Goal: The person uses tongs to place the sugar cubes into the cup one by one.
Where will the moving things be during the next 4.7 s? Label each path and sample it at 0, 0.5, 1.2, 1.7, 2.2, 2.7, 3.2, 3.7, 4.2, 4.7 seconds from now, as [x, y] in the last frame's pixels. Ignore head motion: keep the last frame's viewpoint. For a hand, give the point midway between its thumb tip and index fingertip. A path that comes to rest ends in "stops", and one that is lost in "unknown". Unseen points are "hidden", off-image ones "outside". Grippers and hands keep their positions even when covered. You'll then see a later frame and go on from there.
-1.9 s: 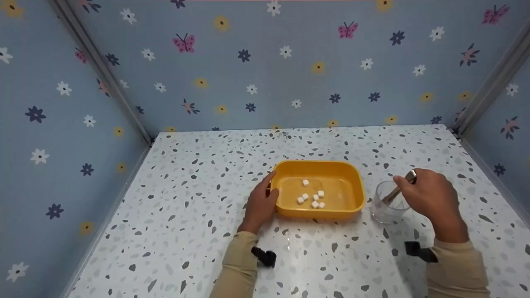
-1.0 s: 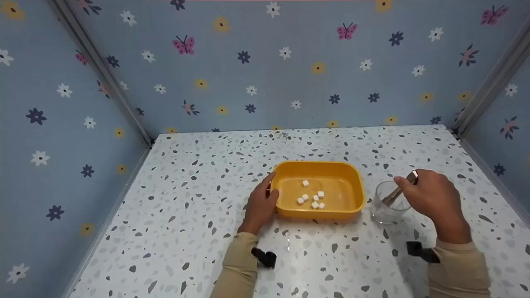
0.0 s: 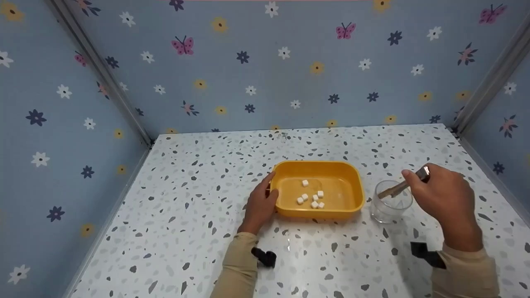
metal tongs: [402, 185] [402, 182] [388, 180] [375, 181] [364, 183] [355, 185] [346, 188] [341, 191] [337, 193] [336, 192]
right hand: [409, 177] [411, 176] [394, 176] [377, 176] [364, 179] [354, 183] [342, 184] [339, 189] [335, 192] [331, 189]

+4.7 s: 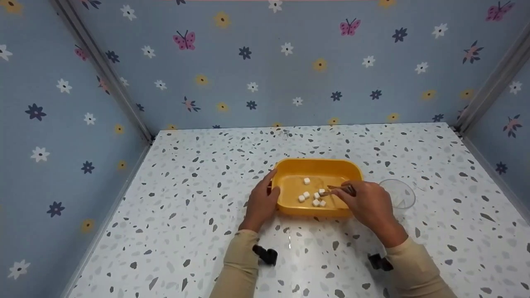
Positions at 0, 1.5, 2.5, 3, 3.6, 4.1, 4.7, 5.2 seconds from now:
metal tongs: [338, 190] [336, 188] [339, 187] [342, 186] [346, 185] [349, 184] [351, 185] [356, 182]
white sugar cube: [322, 191] [323, 191] [325, 191] [328, 190] [331, 190] [334, 189] [336, 190] [340, 188]
right hand: [333, 187] [332, 185] [339, 183] [342, 183] [346, 181] [350, 179] [351, 178] [356, 175]

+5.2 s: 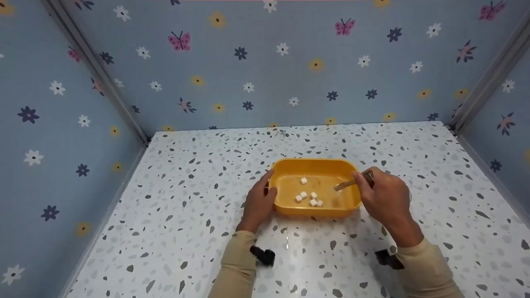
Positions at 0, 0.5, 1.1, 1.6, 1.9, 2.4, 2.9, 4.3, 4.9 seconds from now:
metal tongs: [353, 181] [361, 179] [369, 177] [378, 175] [384, 173] [394, 173] [403, 176] [400, 188] [399, 184]
white sugar cube: [336, 188] [343, 185] [349, 182] [357, 179] hidden hidden hidden hidden hidden
right hand: [352, 175] [361, 172] [369, 170] [378, 168] [385, 167] [397, 166] [405, 168] [401, 177] [402, 175]

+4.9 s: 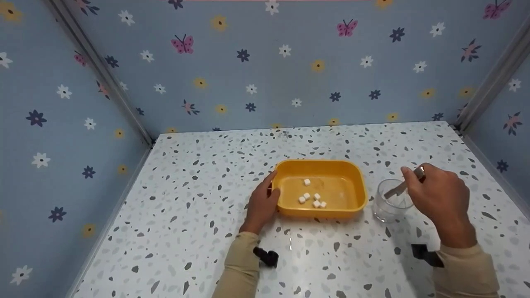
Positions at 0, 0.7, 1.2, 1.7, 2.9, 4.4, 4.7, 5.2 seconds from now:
metal tongs: [403, 185] [406, 175] [398, 173] [390, 176] [365, 184] [341, 196] [339, 198] [336, 199]
right hand: [406, 176] [409, 165] [402, 164] [393, 167] [365, 174] [339, 186] [336, 189] [332, 190]

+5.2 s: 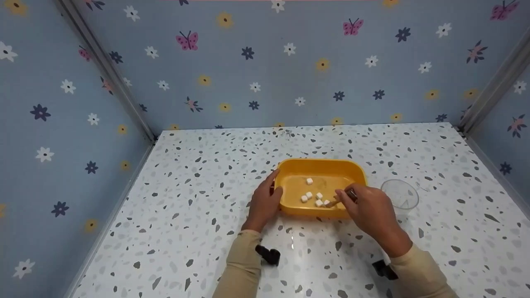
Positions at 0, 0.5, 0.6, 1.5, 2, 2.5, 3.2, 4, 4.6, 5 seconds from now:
metal tongs: [340, 199] [338, 199] [338, 199] [340, 199] [341, 200] [340, 199] [343, 195] [356, 187] [366, 184] [361, 188]
white sugar cube: [326, 202] [326, 202] [326, 202] [326, 202] [328, 201] [329, 201] [331, 197] [343, 189] [354, 196] [354, 196]
right hand: [335, 190] [331, 192] [330, 192] [337, 195] [339, 196] [337, 196] [341, 191] [353, 183] [363, 180] [359, 184]

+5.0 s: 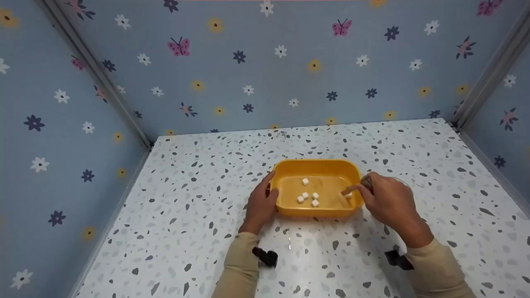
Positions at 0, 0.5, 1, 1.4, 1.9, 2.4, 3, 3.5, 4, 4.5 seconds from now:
metal tongs: [355, 187] [357, 188] [357, 190] [356, 190] [355, 190] [360, 186] [363, 185] [369, 183] [376, 179] [384, 177]
white sugar cube: [348, 195] [348, 195] [348, 195] [347, 195] [346, 196] [349, 191] [350, 190] [355, 186] [361, 183] [366, 181]
right hand: [353, 183] [355, 183] [355, 185] [353, 184] [352, 187] [356, 182] [359, 180] [365, 178] [372, 175] [382, 172]

